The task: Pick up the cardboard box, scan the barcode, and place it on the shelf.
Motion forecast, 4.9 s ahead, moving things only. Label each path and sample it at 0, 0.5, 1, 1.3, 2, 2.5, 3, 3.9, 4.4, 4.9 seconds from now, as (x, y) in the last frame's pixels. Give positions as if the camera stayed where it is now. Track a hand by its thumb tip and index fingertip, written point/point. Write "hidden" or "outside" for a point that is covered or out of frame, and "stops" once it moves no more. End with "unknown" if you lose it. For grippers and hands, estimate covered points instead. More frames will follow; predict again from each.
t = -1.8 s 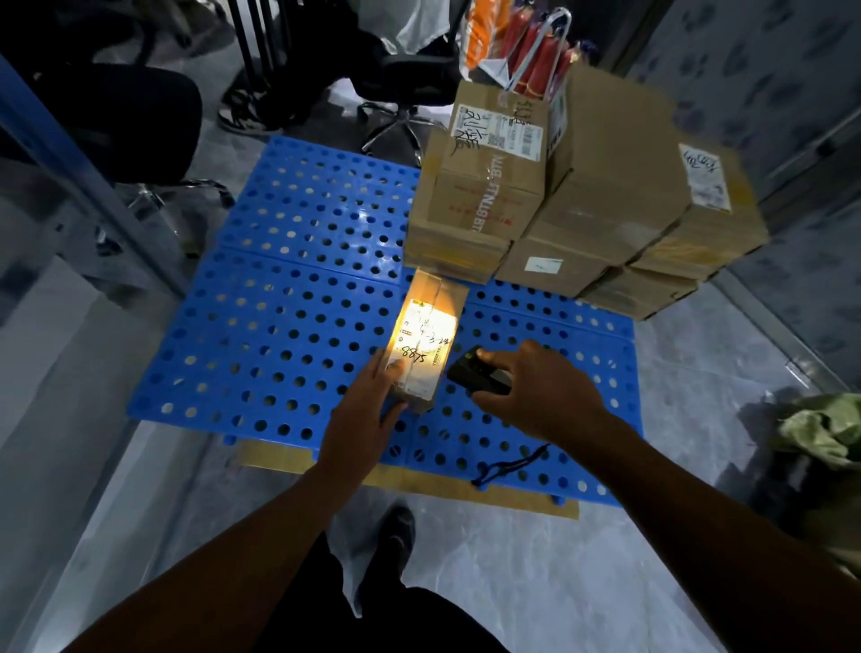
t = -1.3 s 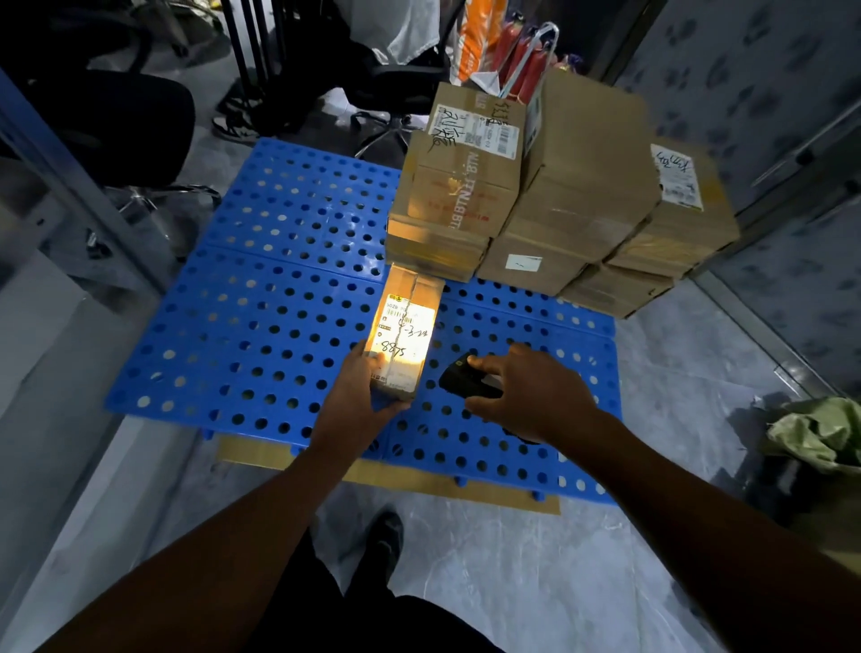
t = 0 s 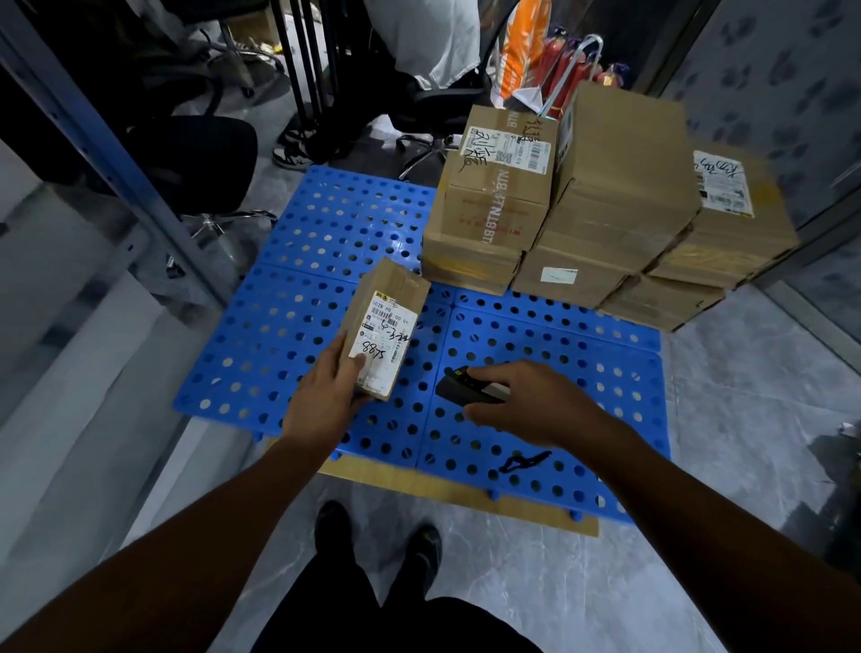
small narrow cardboard box: (382, 327) (378, 326) (379, 325) (276, 289) outside outside outside stops
cardboard box with BTN tape: (500, 178) (500, 178) (500, 178) (500, 178) (500, 178) (500, 178) (500, 178) (501, 162) (391, 239) (302, 353)
black handheld barcode scanner: (468, 388) (472, 387) (481, 382) (409, 354) outside outside (262, 274) (526, 241) (501, 293) (386, 379)
left hand: (364, 404)/(355, 356) (365, 403)/(352, 356) (358, 404)/(345, 358) (262, 374)/(246, 322) outside outside (171, 334)/(97, 308) (489, 217)/(474, 169) (381, 314)/(351, 269) (309, 439)/(275, 391)
right hand: (464, 407)/(467, 363) (468, 405)/(468, 362) (480, 405)/(475, 360) (409, 377)/(400, 332) outside outside (253, 287)/(258, 260) (514, 250)/(539, 230) (493, 303)/(506, 278) (374, 390)/(388, 364)

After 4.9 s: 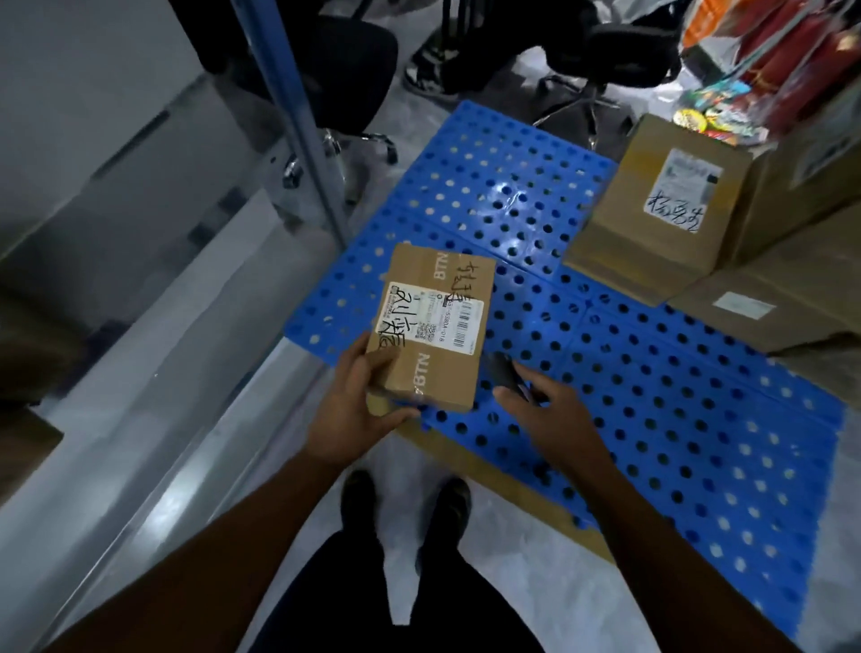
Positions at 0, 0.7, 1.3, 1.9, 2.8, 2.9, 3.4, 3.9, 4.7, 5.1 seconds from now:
cardboard box with BTN tape: (430, 326) (432, 325) (430, 328) (410, 344) (92, 279) (82, 274) (28, 246) (50, 266) stops
cardboard box with yellow tape stripe: (659, 209) (659, 209) (659, 209) (659, 209) (659, 209) (659, 209) (659, 209) (659, 209) (651, 211) (596, 260)
black handheld barcode scanner: (509, 376) (510, 388) (531, 415) (498, 391) (225, 271) (204, 260) (189, 241) (511, 290) (710, 342) (682, 338)
left hand: (415, 414)/(390, 354) (419, 403)/(415, 340) (424, 396)/(422, 332) (397, 425)/(385, 358) (159, 343)/(60, 307) (140, 337)/(61, 307) (169, 281)/(58, 250) (419, 309)/(377, 253) (614, 259)/(634, 201) (558, 314)/(573, 259)
right hand: (495, 386)/(511, 358) (496, 411)/(524, 355) (523, 440)/(541, 376) (482, 409)/(500, 372) (219, 286)/(225, 243) (197, 276)/(203, 235) (181, 256)/(189, 216) (496, 306)/(515, 263) (693, 345)/(729, 325) (668, 344)/(705, 319)

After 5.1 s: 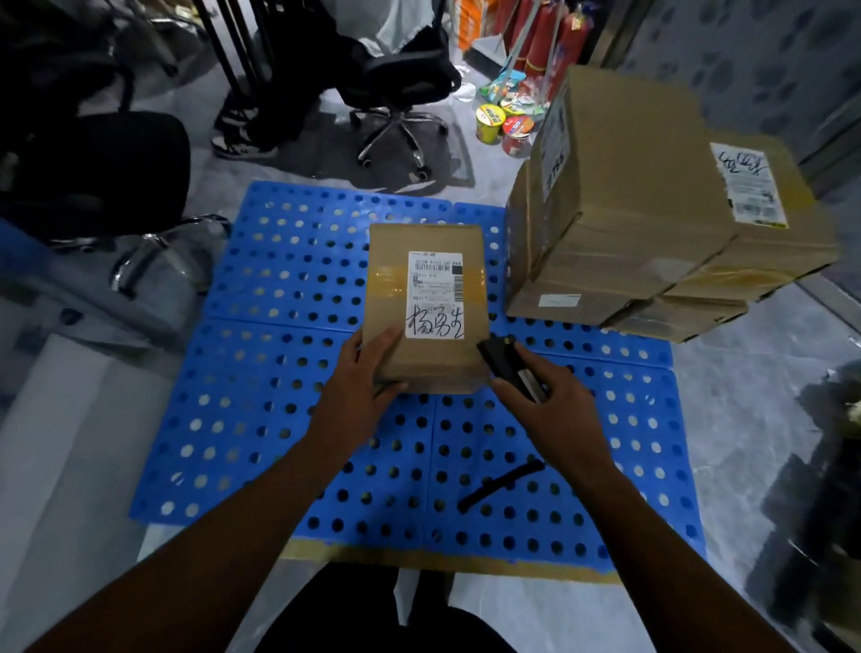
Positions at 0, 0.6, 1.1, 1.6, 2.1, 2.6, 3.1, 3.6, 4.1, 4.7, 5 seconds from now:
cardboard box with yellow tape stripe: (426, 304) (393, 371) (392, 368) (388, 368) (387, 367) (174, 409) outside outside outside outside outside
black handheld barcode scanner: (510, 368) (480, 413) (478, 413) (503, 460) (485, 409) (325, 390) (90, 375) outside (32, 352) (418, 302) (641, 305)
left hand: (404, 380)/(395, 325) (389, 463)/(353, 385) (386, 456)/(354, 386) (391, 463)/(351, 384) (388, 451)/(349, 384) (246, 495)/(145, 466) outside outside outside (304, 325)/(217, 259) (528, 325)/(483, 235)
right hand: (498, 381)/(523, 339) (471, 436)/(486, 380) (474, 435)/(474, 375) (497, 489)/(498, 407) (472, 428)/(488, 381) (320, 413)/(315, 369) (86, 394)/(72, 358) outside (15, 370)/(22, 329) (405, 326)/(415, 258) (627, 321)/(641, 264)

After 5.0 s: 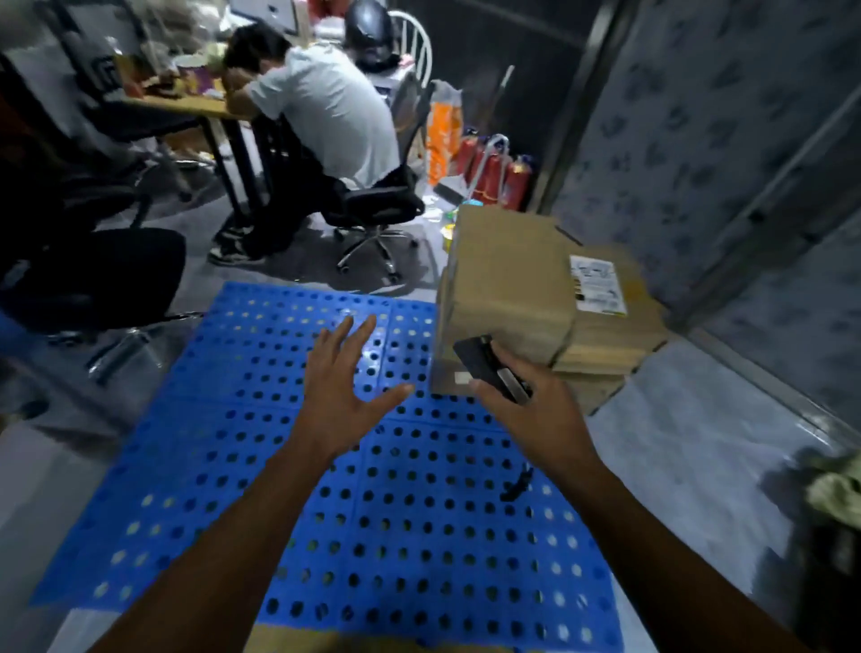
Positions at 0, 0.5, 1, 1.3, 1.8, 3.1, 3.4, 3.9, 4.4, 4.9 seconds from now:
tall cardboard box marked 7786: (506, 285) (506, 280) (471, 296) (389, 404) (370, 492) (285, 483) (281, 474) (274, 462) (232, 470) (231, 477)
black handheld barcode scanner: (490, 368) (591, 363) (602, 382) (519, 470) (475, 556) (325, 543) (338, 531) (333, 540) (275, 540) (286, 514)
left hand: (408, 385)/(373, 317) (509, 331)/(483, 262) (471, 358)/(436, 306) (394, 515)/(345, 461) (373, 613)/(325, 536) (219, 636)/(182, 515) (235, 617)/(207, 530) (213, 614)/(187, 539) (204, 607)/(156, 517) (188, 609)/(141, 533)
right hand: (473, 378)/(493, 339) (577, 369)/(604, 341) (587, 392)/(603, 356) (511, 490)/(517, 442) (464, 571)/(478, 523) (309, 569)/(334, 503) (321, 555)/(347, 494) (318, 565)/(340, 502) (261, 571)/(278, 494) (275, 540)/(284, 473)

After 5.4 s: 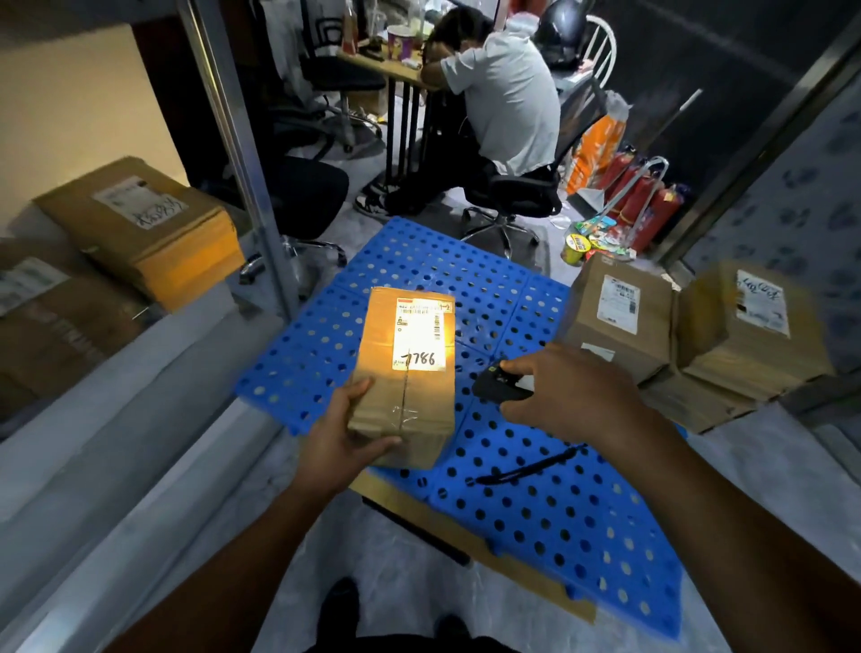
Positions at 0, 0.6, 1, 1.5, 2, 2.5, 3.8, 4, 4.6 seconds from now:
tall cardboard box marked 7786: (406, 370) (430, 506) outside hidden hidden outside hidden hidden hidden
black handheld barcode scanner: (502, 384) (489, 477) outside outside outside outside outside outside outside
left hand: (401, 444)/(370, 380) (429, 573)/(356, 527) outside unknown
right hand: (501, 399)/(499, 352) (487, 495)/(475, 457) outside outside outside outside outside unknown

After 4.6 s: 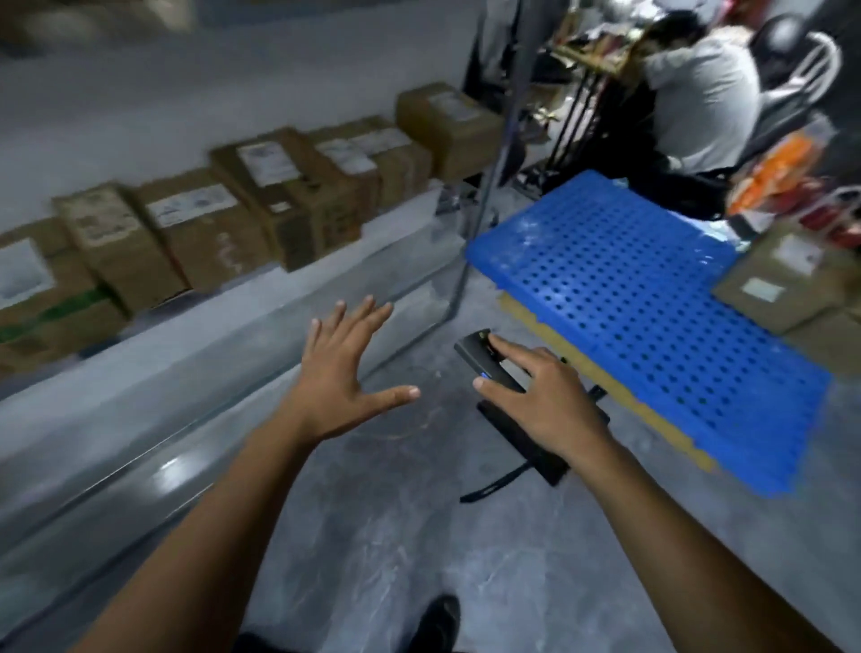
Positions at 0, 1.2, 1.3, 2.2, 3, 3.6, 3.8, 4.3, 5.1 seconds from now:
cardboard box with small stickers: (783, 273) (783, 273) (791, 274) (721, 317) (726, 317) (616, 310) (558, 336) (317, 487) outside
black handheld barcode scanner: (488, 362) outside outside (835, 312) (860, 313) (723, 333) (662, 349) (428, 451) (65, 517)
left hand: (416, 389)/(389, 303) (803, 280)/(797, 242) (795, 283)/(796, 242) (731, 336)/(734, 293) (731, 331)/(729, 289) (653, 363)/(634, 315) (603, 400)/(576, 350) (368, 579)/(302, 543) outside
right hand: (477, 380)/(490, 332) (859, 306)/outside (860, 307)/outside (837, 316)/(824, 301) (851, 315)/(852, 305) (724, 339)/(715, 321) (662, 354)/(648, 332) (426, 470)/(410, 436) (58, 532)/(49, 520)

